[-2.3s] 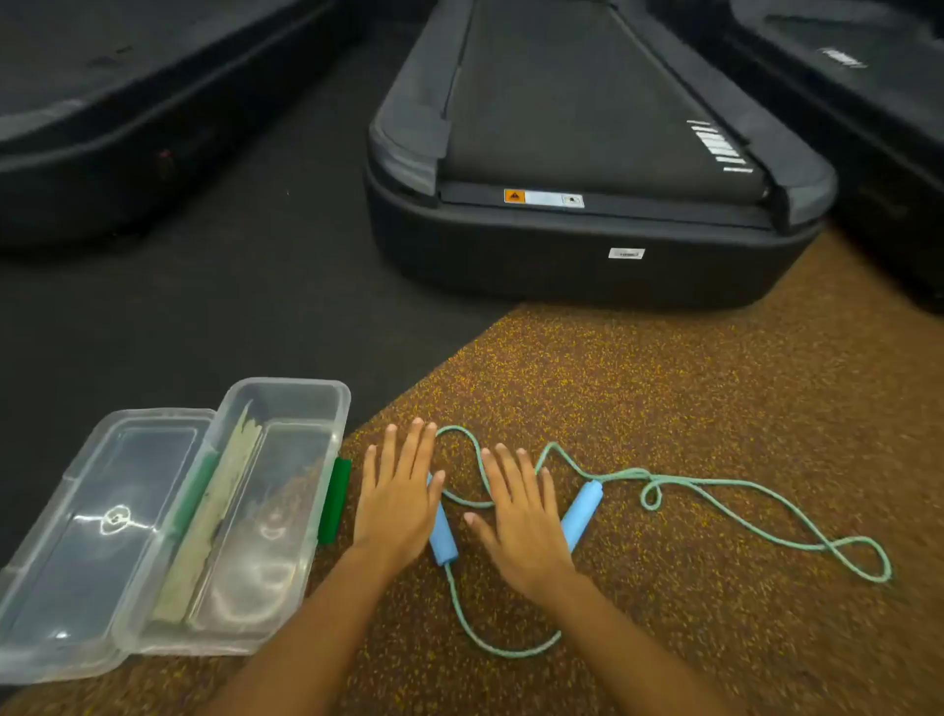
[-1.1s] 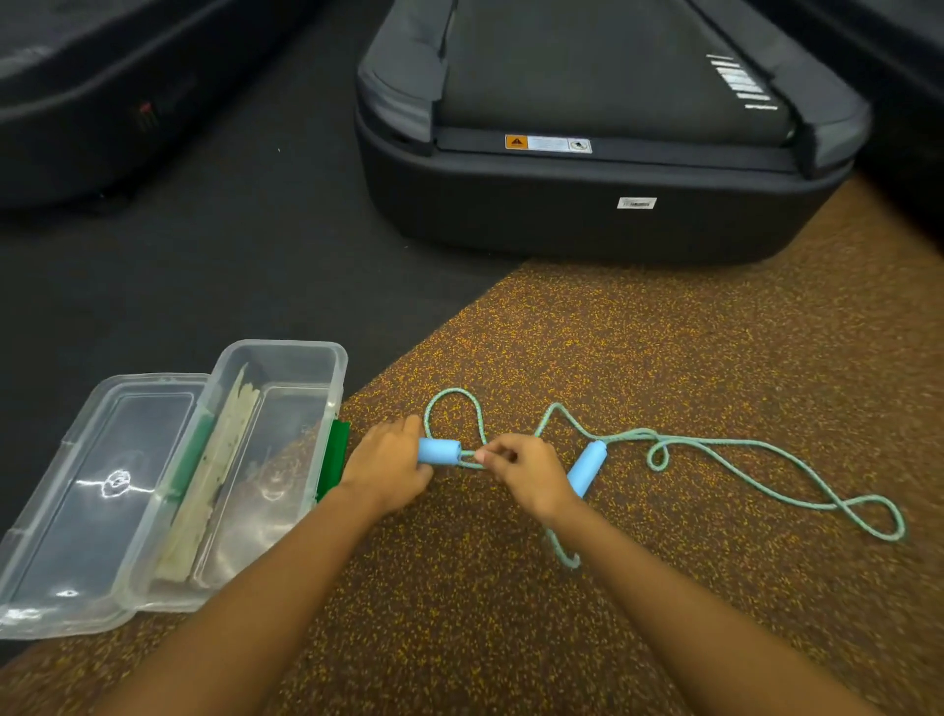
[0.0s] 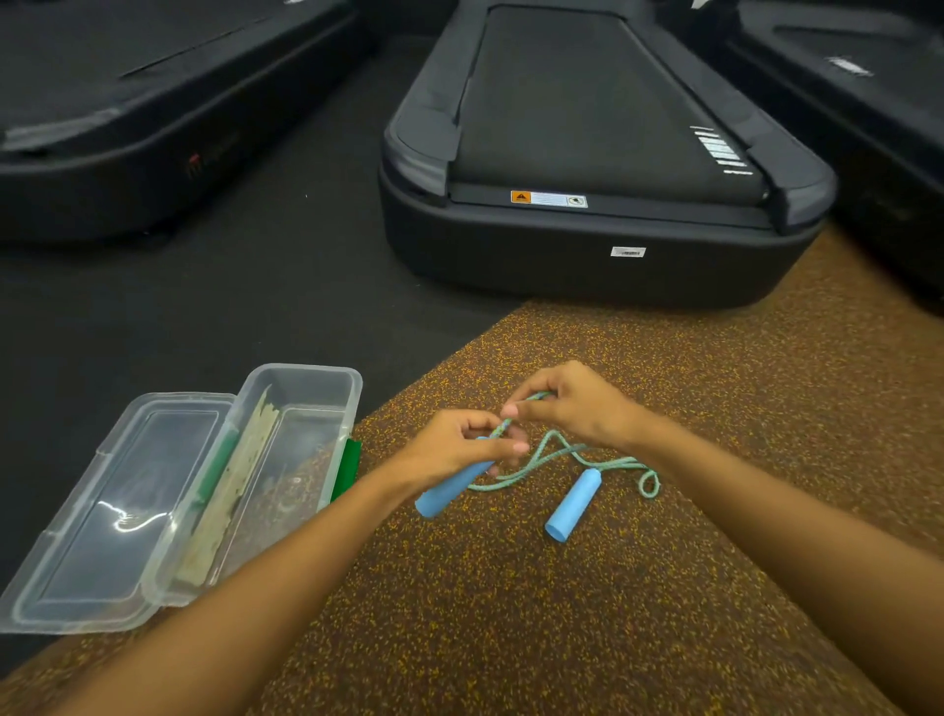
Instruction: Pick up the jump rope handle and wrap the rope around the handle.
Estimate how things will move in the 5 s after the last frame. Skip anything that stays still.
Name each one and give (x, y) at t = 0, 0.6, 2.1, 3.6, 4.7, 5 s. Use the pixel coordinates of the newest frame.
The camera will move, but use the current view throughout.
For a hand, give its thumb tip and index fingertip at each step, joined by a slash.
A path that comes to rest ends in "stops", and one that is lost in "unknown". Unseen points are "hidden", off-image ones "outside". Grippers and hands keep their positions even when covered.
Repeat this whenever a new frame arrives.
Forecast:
green jump rope with blue handles: (494, 450) (495, 440) (483, 459) (455, 448) (496, 445) (484, 433)
left hand: (521, 450)/(526, 443) (527, 462)/(517, 461) (523, 453)/(552, 442) (462, 370)/(503, 378) (493, 359)/(558, 425) (492, 361)/(540, 388)
right hand: (501, 410)/(500, 412) (509, 380)/(516, 398) (489, 395)/(494, 405) (482, 477)/(486, 494) (502, 361)/(507, 373) (521, 387)/(506, 406)

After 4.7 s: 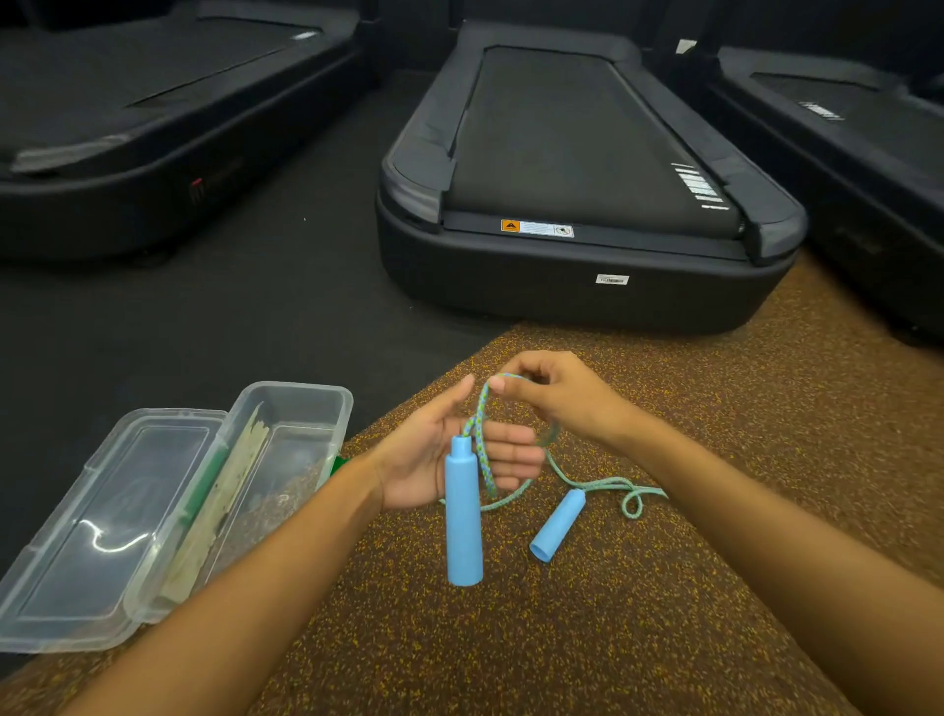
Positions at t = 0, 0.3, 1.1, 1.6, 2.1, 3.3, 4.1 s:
green jump rope with blue handles: (479, 462) (469, 450) (427, 428) (449, 445) (480, 464) (443, 419) (480, 466)
left hand: (478, 380)/(538, 443) (476, 382)/(522, 408) (411, 354)/(449, 356) (447, 368)/(496, 398) (478, 378)/(534, 448) (377, 337)/(468, 374) (445, 362)/(532, 439)
right hand: (486, 382)/(491, 394) (505, 407)/(490, 425) (443, 476)/(476, 484) (443, 469)/(483, 475) (478, 422)/(493, 408) (451, 499)/(473, 524) (478, 432)/(486, 421)

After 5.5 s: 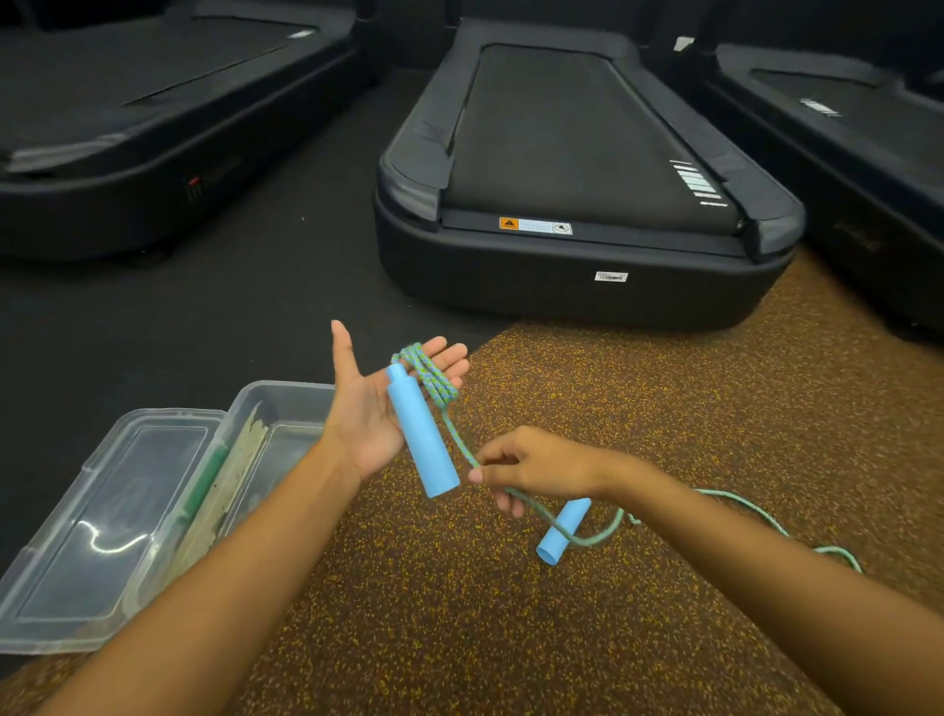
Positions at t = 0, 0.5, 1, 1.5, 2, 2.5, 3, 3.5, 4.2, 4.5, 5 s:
green jump rope with blue handles: (431, 396) (449, 428) (474, 466) (457, 432) (425, 388) (433, 401) (461, 428) (480, 455) (459, 419) (444, 388) (429, 375)
left hand: (348, 318)/(452, 344) (398, 340)/(491, 405) (447, 357)/(528, 457) (395, 333)/(515, 402) (339, 320)/(455, 346) (355, 327)/(455, 364) (415, 340)/(510, 413) (448, 350)/(534, 441) (390, 331)/(505, 385) (355, 323)/(473, 347) (338, 303)/(454, 340)
right hand: (467, 473)/(485, 494) (454, 440)/(480, 448) (475, 418)/(487, 403) (498, 392)/(493, 412) (483, 449)/(470, 459) (463, 452)/(462, 464) (463, 432)/(480, 420) (473, 419)/(487, 393) (483, 391)/(462, 399) (473, 422)/(455, 441) (448, 460)/(479, 466)

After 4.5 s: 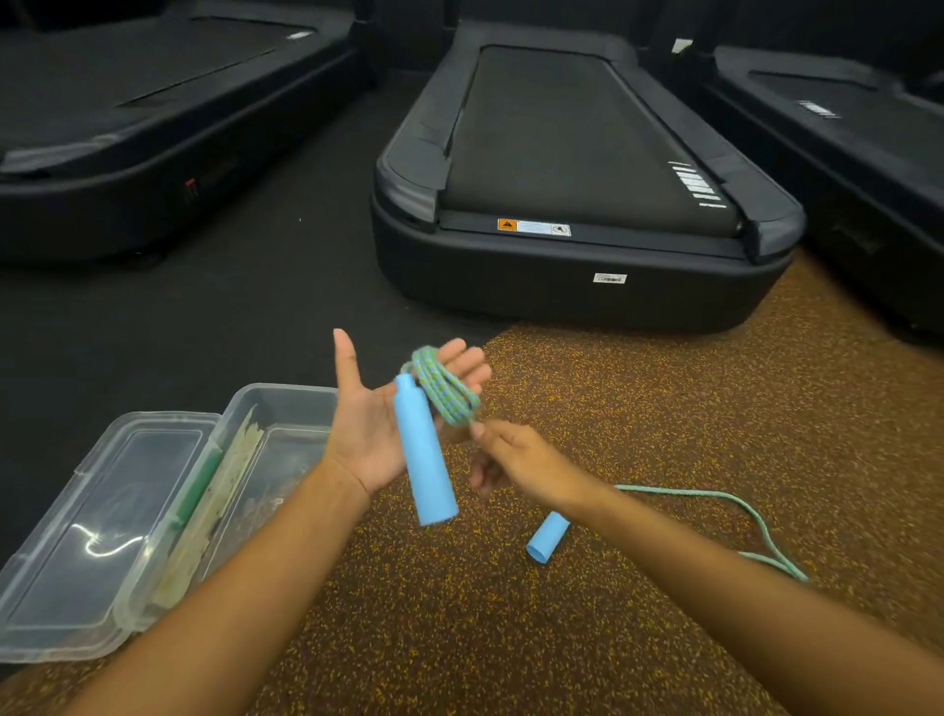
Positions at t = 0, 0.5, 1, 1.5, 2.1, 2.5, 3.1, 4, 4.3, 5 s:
green jump rope with blue handles: (441, 391) (425, 379) (477, 446) (484, 434) (456, 389) (434, 374) (471, 417) (467, 401) (427, 361) (449, 403)
left hand: (350, 325)/(470, 350) (333, 306)/(451, 343) (422, 331)/(531, 412) (421, 326)/(537, 405) (372, 308)/(497, 354) (347, 303)/(462, 340) (423, 324)/(517, 402) (402, 303)/(526, 368) (338, 286)/(466, 318) (410, 313)/(489, 384)
right hand: (470, 426)/(452, 445) (444, 465)/(476, 471) (464, 421)/(480, 406) (484, 370)/(495, 382) (482, 423)/(467, 436) (468, 482)/(490, 496) (467, 418)/(479, 406) (500, 369)/(493, 394) (476, 418)/(464, 437) (471, 426)/(471, 408)

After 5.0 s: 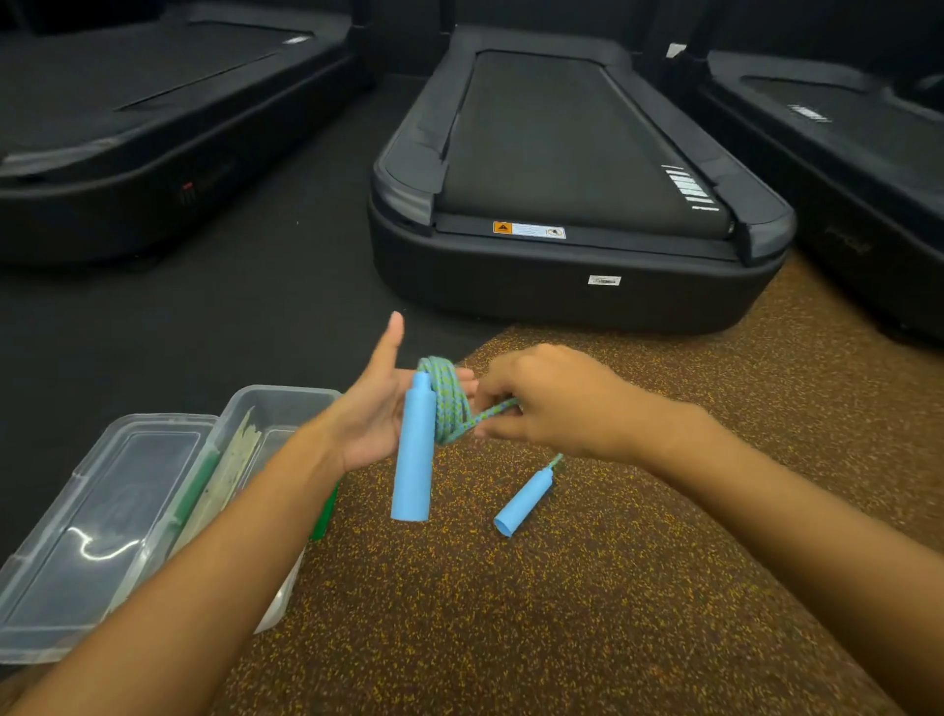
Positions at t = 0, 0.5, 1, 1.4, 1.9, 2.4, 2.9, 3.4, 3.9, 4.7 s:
green jump rope with blue handles: (444, 403) (478, 439) (461, 404) (428, 364) (422, 365) (453, 390) (477, 447) (464, 431) (443, 394) (441, 387)
left hand: (406, 315)/(484, 385) (465, 342)/(537, 440) (429, 315)/(513, 379) (382, 298)/(472, 327) (367, 295)/(442, 326) (427, 315)/(492, 372) (486, 360)/(531, 449) (494, 369)/(504, 424) (443, 316)/(466, 356) (411, 314)/(480, 356)
right hand: (466, 425)/(466, 408) (485, 372)/(470, 362) (485, 357)/(470, 372) (474, 414)/(462, 432) (449, 438)/(477, 451) (483, 417)/(454, 415) (501, 419)/(468, 405) (510, 371)/(491, 361) (475, 390)/(460, 388) (451, 489)/(467, 505)

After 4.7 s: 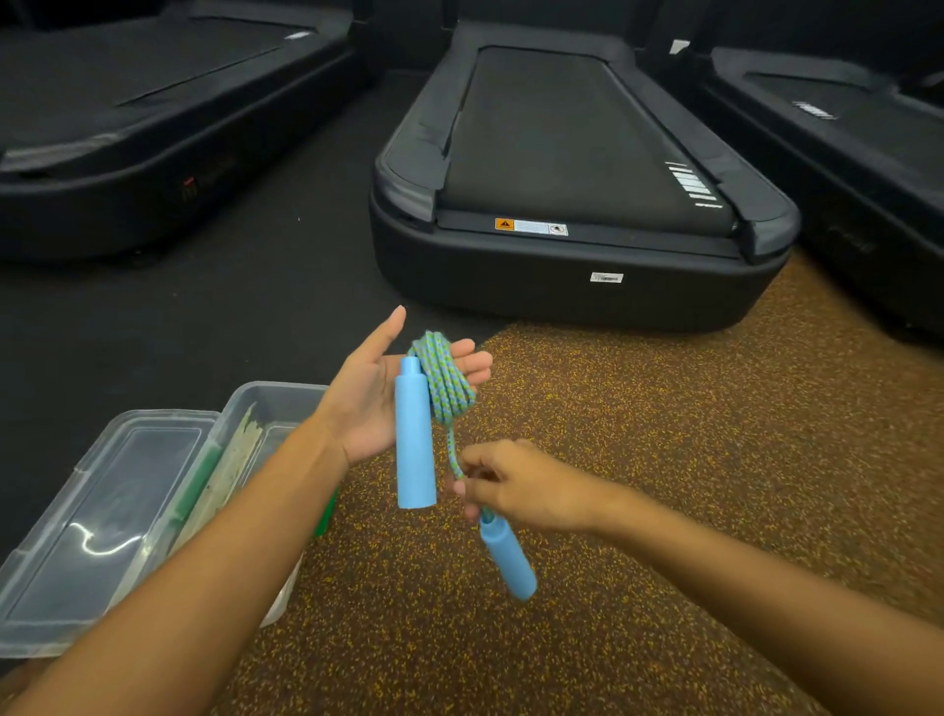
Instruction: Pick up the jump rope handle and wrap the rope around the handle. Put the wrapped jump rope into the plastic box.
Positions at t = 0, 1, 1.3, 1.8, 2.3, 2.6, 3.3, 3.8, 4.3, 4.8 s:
green jump rope with blue handles: (443, 384) (473, 458) (473, 459) (455, 453) (468, 454) (468, 435) (252, 431) (251, 473) (260, 504) (254, 502)
left hand: (413, 310)/(482, 353) (490, 374)/(521, 457) (514, 432)/(511, 448) (481, 422)/(471, 432) (475, 434)/(469, 448) (469, 430)/(477, 393) (271, 419)/(280, 394) (266, 458)/(271, 442) (260, 481)/(270, 476) (260, 462)/(259, 437)
right hand: (452, 486)/(468, 502) (504, 423)/(488, 412) (509, 414)/(489, 393) (471, 425)/(451, 414) (474, 438)/(464, 421) (477, 421)/(486, 393) (284, 415)/(292, 404) (282, 449)/(283, 442) (274, 473)/(283, 477) (277, 465)/(308, 448)

